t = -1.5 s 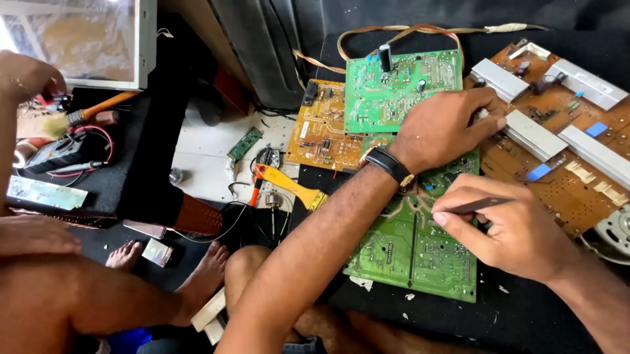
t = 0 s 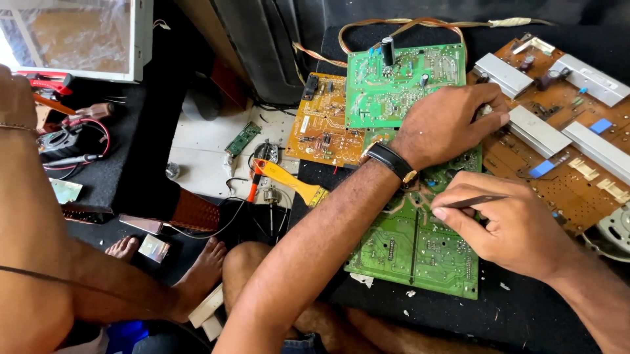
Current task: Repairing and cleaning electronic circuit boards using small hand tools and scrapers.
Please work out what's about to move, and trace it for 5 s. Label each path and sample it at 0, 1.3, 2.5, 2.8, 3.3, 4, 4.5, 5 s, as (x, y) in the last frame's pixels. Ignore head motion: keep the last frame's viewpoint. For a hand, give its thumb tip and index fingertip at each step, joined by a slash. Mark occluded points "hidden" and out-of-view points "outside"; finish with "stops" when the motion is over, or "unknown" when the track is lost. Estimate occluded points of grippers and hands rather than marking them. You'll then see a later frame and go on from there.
flat dark metal scraper blade: (469, 202) (469, 204) (465, 211) (469, 206) (467, 209) (466, 212) (465, 214) (504, 179)
left hand: (500, 118)/(492, 110) (500, 118)/(493, 115) (500, 119)/(491, 113) (500, 118)/(493, 116) (500, 119)/(491, 118) (499, 118)/(492, 117) (501, 118)/(492, 115) (502, 111)/(495, 88)
right hand: (443, 217)/(438, 217) (444, 221)/(439, 220) (438, 227)/(435, 226) (440, 222)/(437, 221) (440, 226)/(435, 225) (440, 230)/(437, 228) (440, 230)/(436, 230) (458, 198)/(451, 196)

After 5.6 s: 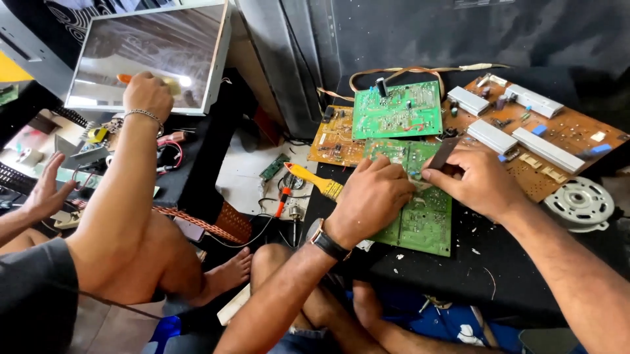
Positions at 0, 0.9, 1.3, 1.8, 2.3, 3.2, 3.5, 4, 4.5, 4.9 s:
dark green circuit board with copper traces: (408, 197) (402, 191) (391, 189) (385, 190) (386, 192) (386, 192) (386, 191) (387, 190) (382, 193) (383, 197)
flat dark metal scraper blade: (441, 156) (447, 147) (449, 147) (449, 148) (446, 149) (446, 149) (447, 148) (463, 138) (458, 138) (454, 141)
left hand: (407, 195)/(409, 191) (376, 237)/(366, 210) (358, 227)/(351, 209) (310, 205)/(313, 184) (332, 197)/(322, 205) (339, 203)/(322, 209) (340, 206)/(322, 210) (340, 209)/(325, 208) (339, 210)/(318, 225) (340, 218)/(317, 238)
right hand: (427, 176)/(433, 172) (433, 169)/(433, 165) (433, 169)/(433, 163) (433, 171)/(433, 163) (431, 171)/(431, 162) (431, 170)/(431, 162) (431, 171)/(431, 163) (442, 157)/(439, 149) (438, 159)/(435, 151) (435, 161)/(433, 152)

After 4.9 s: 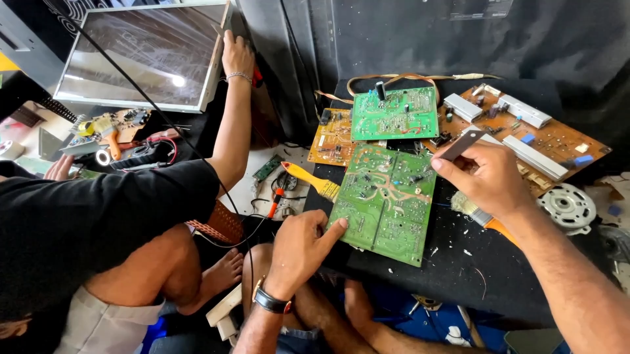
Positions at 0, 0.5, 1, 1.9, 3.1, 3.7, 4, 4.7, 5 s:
dark green circuit board with copper traces: (385, 202) (397, 202) (391, 190) (394, 195) stops
flat dark metal scraper blade: (457, 148) (457, 146) (463, 143) (455, 159) (464, 177) (464, 185) (467, 179) (464, 185) (463, 184)
left hand: (342, 222)/(318, 243) (357, 229)/(345, 252) (351, 221)/(346, 237) (406, 136)/(397, 143) (436, 141)/(426, 151) stops
right hand: (437, 167)/(436, 158) (437, 166)/(434, 157) (441, 162)/(441, 154) (439, 179)/(442, 167) (445, 192)/(441, 188) (442, 198)/(439, 196) (445, 190)/(442, 189) (442, 199)/(438, 195) (440, 198)/(437, 196)

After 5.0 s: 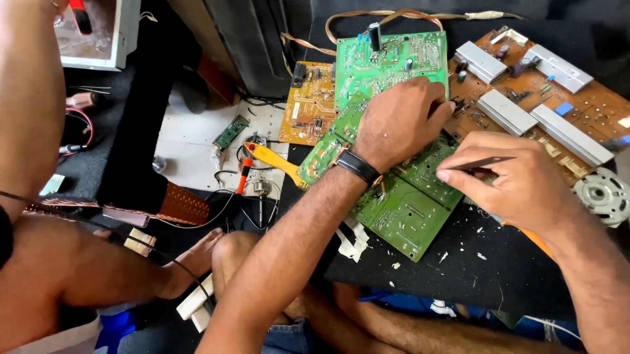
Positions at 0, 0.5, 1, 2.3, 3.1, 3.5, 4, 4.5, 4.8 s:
dark green circuit board with copper traces: (387, 177) (386, 176) (386, 177) (386, 177) (387, 171) (386, 174) (389, 170) (385, 169) (373, 166)
flat dark metal scraper blade: (476, 163) (474, 163) (479, 158) (481, 157) (482, 163) (485, 156) (484, 139) (477, 134) (476, 136)
left hand: (443, 105)/(428, 117) (441, 106)/(430, 115) (442, 106)/(429, 117) (444, 106)/(428, 115) (443, 105)/(427, 110) (452, 104)/(433, 111) (439, 78)/(461, 59) (414, 130)/(437, 115) (435, 159)/(431, 154)
right hand: (446, 179)/(443, 178) (442, 178)/(441, 177) (453, 181)/(452, 180) (447, 174)/(450, 177) (448, 175)/(452, 176) (454, 166)/(456, 173) (465, 147)/(469, 156) (457, 143)/(465, 151) (452, 142)/(472, 158)

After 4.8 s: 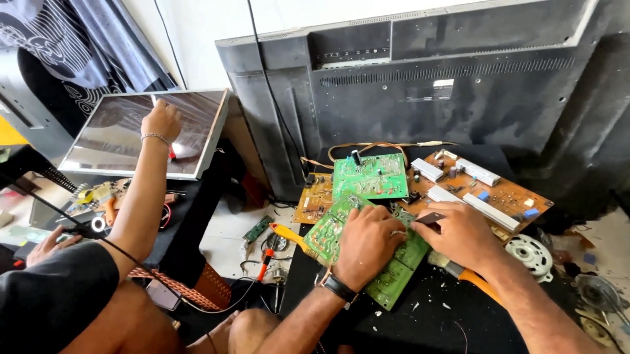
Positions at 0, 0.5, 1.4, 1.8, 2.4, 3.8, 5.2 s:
dark green circuit board with copper traces: (366, 248) (373, 259) (369, 242) (369, 241) (375, 247) (395, 245) (374, 224)
flat dark metal scraper blade: (428, 219) (426, 220) (416, 230) (420, 228) (426, 222) (459, 201) (459, 205)
left hand: (404, 236)/(401, 232) (411, 272)/(407, 269) (404, 266)/(397, 265) (429, 308)/(429, 308) (348, 208)/(335, 215) (361, 221)/(337, 223) (352, 199)/(345, 206)
right hand: (413, 224)/(430, 235) (413, 226)/(417, 225) (405, 239)/(409, 239) (409, 238)/(411, 235) (414, 229)/(416, 223) (440, 203)/(443, 203) (439, 207)/(444, 205)

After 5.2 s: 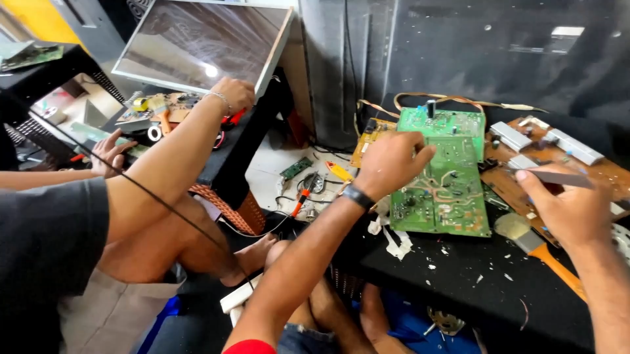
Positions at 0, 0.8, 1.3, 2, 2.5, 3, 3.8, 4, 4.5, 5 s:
dark green circuit board with copper traces: (438, 182) (429, 204) (440, 198) (438, 199) (437, 199) (436, 197) (436, 196) (436, 196) (462, 192) (467, 194)
flat dark metal scraper blade: (554, 178) (528, 202) (498, 207) (497, 204) (487, 210) (471, 212) (493, 208) (500, 202) (545, 169) (557, 165)
left hand: (429, 149)/(415, 156) (477, 160)/(465, 155) (445, 137)/(464, 114) (468, 133)/(469, 130) (467, 136)/(470, 134) (465, 136)/(468, 134) (462, 135)/(465, 133) (461, 133)/(466, 131) (465, 126)/(470, 119) (450, 126)/(455, 118)
right hand: (527, 176)/(532, 175) (496, 196)/(493, 196) (470, 213)/(464, 208) (467, 212)/(465, 212) (460, 218)/(454, 211) (448, 217)/(447, 211) (468, 221)/(465, 222) (470, 216)/(467, 216) (519, 176)/(511, 171) (525, 171)/(520, 164)

